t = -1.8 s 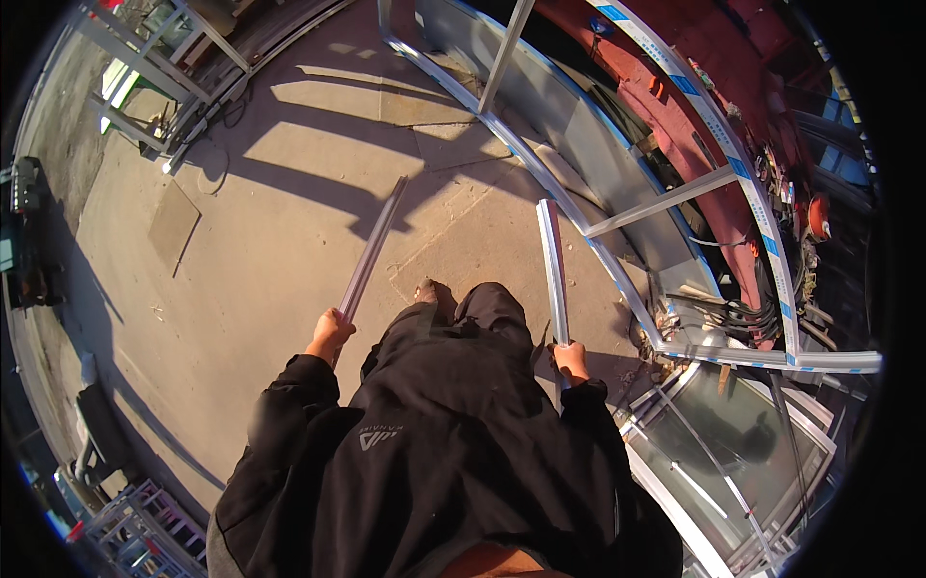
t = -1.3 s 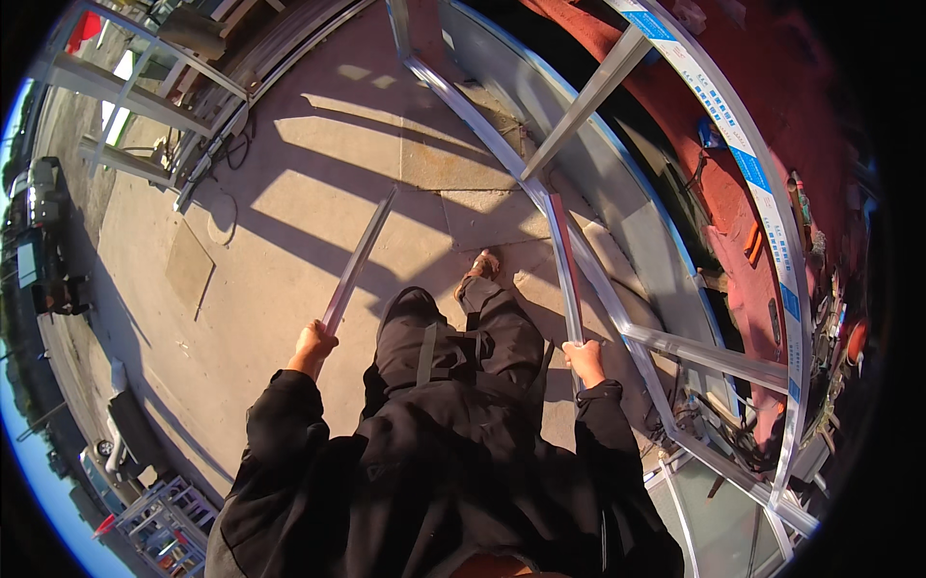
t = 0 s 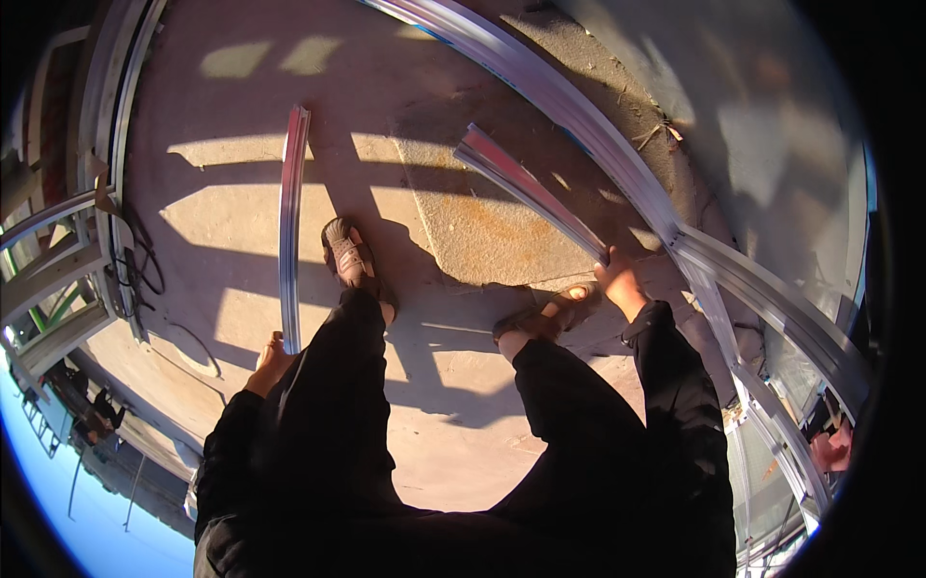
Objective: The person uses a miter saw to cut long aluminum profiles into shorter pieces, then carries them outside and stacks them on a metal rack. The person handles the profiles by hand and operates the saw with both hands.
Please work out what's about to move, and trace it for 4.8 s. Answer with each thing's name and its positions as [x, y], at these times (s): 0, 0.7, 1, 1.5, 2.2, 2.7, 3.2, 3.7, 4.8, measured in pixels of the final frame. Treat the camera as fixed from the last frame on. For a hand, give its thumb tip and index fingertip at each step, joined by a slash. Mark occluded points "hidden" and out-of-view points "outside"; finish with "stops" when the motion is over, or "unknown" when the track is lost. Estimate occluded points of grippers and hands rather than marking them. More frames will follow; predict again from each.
bundle of short aluminum profiles: [291, 227] [279, 192] stops
bundle of long aluminum profiles: [561, 220] [606, 269] [600, 256] [584, 267] stops
thin aluminum strip: hidden hidden hidden [574, 203] [581, 141] hidden hidden hidden hidden
left hand: [302, 351]/[278, 332] [488, 162]/[467, 152] [547, 202]/[542, 189] [550, 178]/[546, 169] [526, 88]/[551, 66] unknown
right hand: [599, 264]/[605, 255] [597, 250]/[608, 244] [605, 242]/[615, 245] [607, 241]/[609, 237] [621, 227]/[624, 237] unknown

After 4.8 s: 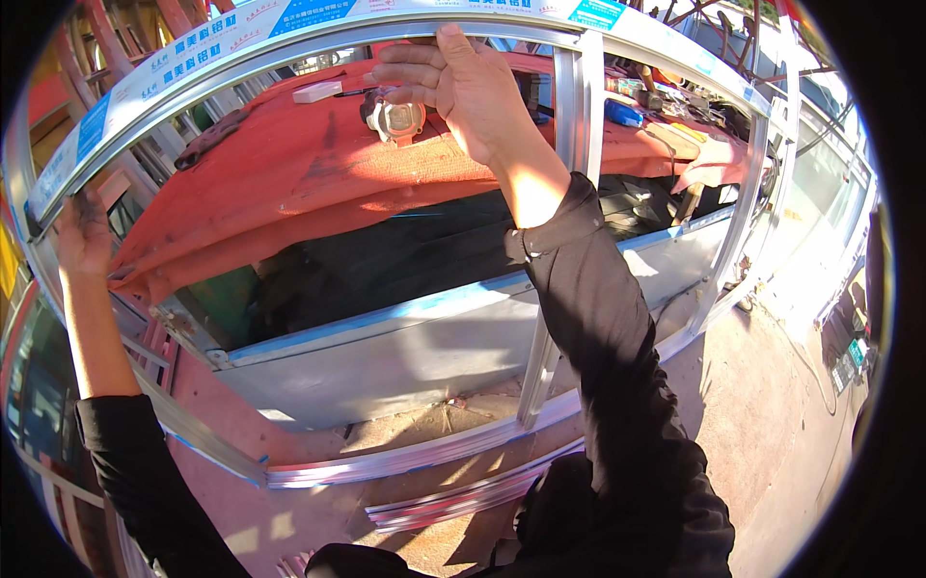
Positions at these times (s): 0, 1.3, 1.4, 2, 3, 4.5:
thin aluminum strip: [268, 61] [409, 35] [404, 43] [400, 49] [259, 101] [273, 72]
left hand: [69, 200]/[72, 188] [424, 57]/outside [423, 59]/outside [433, 69]/outside [76, 272]/[64, 284] [45, 256]/[45, 268]
right hand: [453, 22]/[404, 41] [523, 33]/[491, 64] [524, 34]/[491, 65] [511, 44]/[482, 75] [539, 57]/[520, 79] [524, 38]/[485, 64]

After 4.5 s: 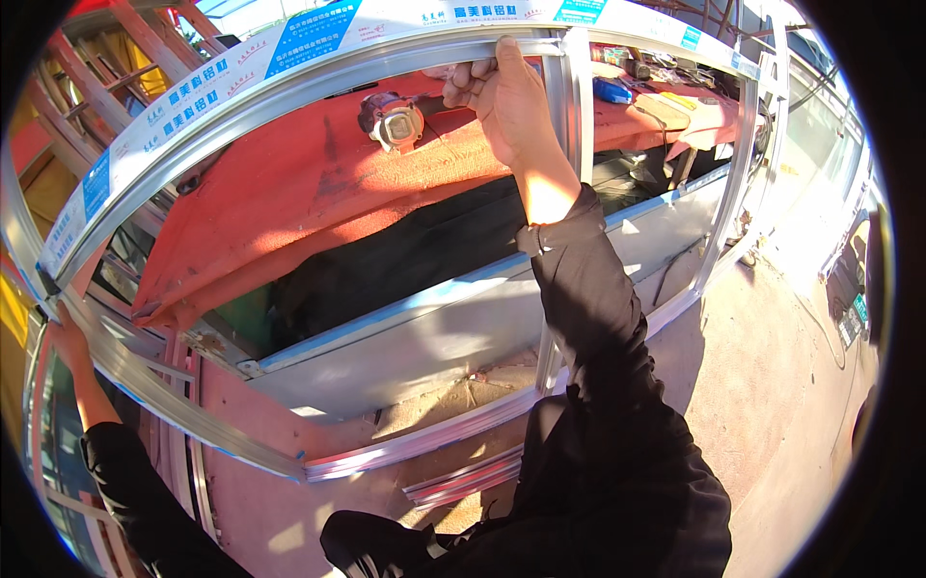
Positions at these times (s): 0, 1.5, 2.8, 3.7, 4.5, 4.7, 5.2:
thin aluminum strip: [268, 98] [350, 59] [264, 98] [263, 101] [151, 177] [159, 166] [178, 148]
left hand: [60, 302]/[61, 314] [392, 59]/outside [466, 43]/outside [248, 112]/[206, 58] [65, 279]/[74, 261] [68, 279]/[74, 255] [68, 269]/[73, 246]
right hand: [510, 36]/[475, 66] [465, 48]/[447, 73] [556, 26]/[554, 0] [343, 78]/[345, 16] [369, 52]/outside [389, 40]/outside unknown

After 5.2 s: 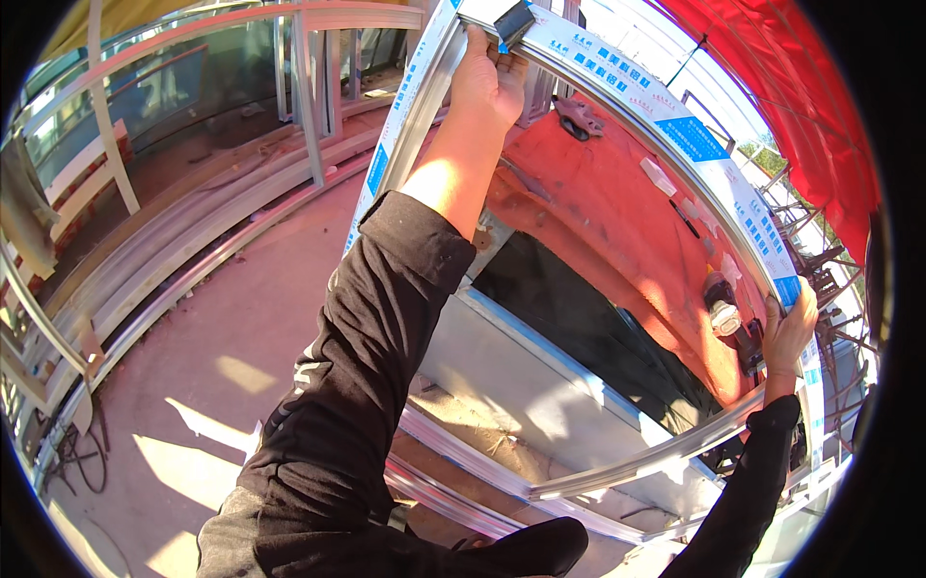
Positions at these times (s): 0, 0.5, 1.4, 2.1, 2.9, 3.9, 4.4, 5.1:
thin aluminum strip: [673, 159] [682, 171] [696, 191] [712, 215] [658, 144] [648, 138] [666, 159] [716, 217]
left hand: [468, 27]/[489, 24] [638, 145]/[662, 83] [693, 168]/[697, 127] [582, 83]/[588, 26] [501, 34]/outside [507, 25]/[512, 28] [580, 74]/[582, 80] [703, 170]/[689, 167]

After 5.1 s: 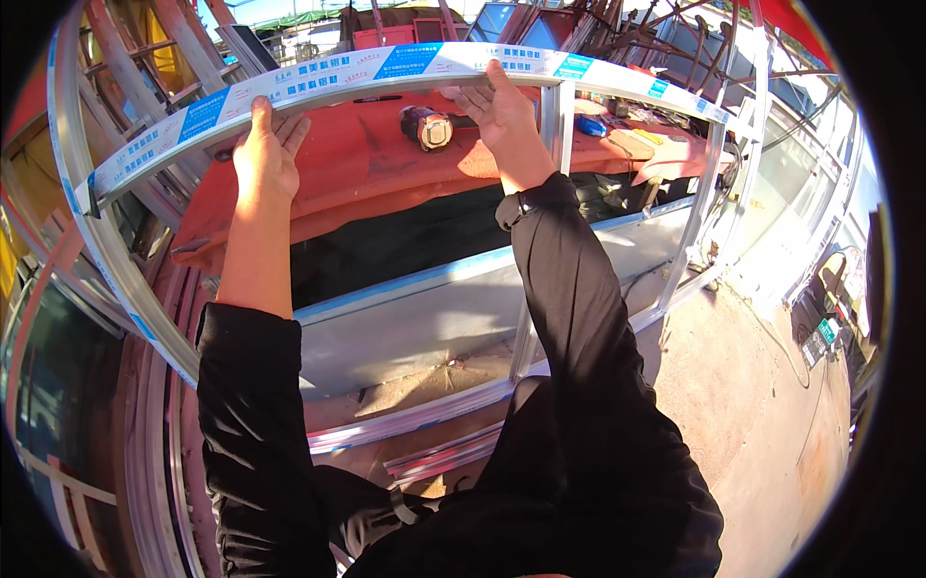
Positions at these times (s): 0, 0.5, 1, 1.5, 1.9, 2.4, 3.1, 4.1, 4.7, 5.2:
thin aluminum strip: hidden hidden [475, 435] [458, 409] [430, 345] [462, 386] [428, 412] [405, 418] [423, 412] [409, 417]
left hand: [262, 98]/[270, 101] [311, 277]/[327, 282] [436, 460]/[430, 458] [426, 423]/[416, 421] [466, 373]/[448, 368] [493, 378]/[491, 370] [411, 421]/[408, 416] [390, 429]/[388, 425] stops
right hand: [490, 63]/[481, 67] [483, 242]/[472, 252] [514, 419]/[510, 416] [508, 397]/[508, 392] [486, 369]/[482, 361] [491, 422]/[478, 418] [500, 397]/[490, 389] [479, 400]/[476, 395] stops

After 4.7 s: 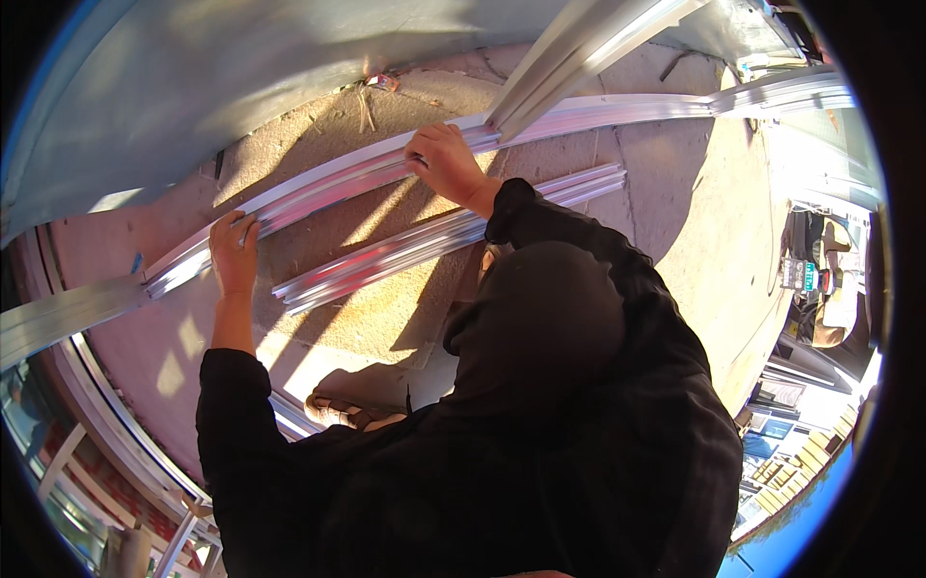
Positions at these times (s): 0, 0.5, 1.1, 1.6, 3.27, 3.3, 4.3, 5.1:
thin aluminum strip: [321, 179] [298, 193] [284, 192] [281, 196] [322, 181] [323, 181] [325, 181] [305, 201]
left hand: [256, 225]/[252, 217] [263, 227]/[258, 218] [118, 285]/[112, 296] [118, 283]/[112, 297] [312, 204]/[298, 187] [324, 199]/[309, 179] [451, 156]/[432, 142] [362, 183]/[340, 173]
right hand: [411, 164]/[413, 158] [423, 163]/[424, 157] [416, 157]/[414, 147] [416, 157]/[412, 148] [478, 139]/[470, 162] [478, 139]/[470, 162] [481, 141]/[465, 161] [468, 157]/[476, 183]

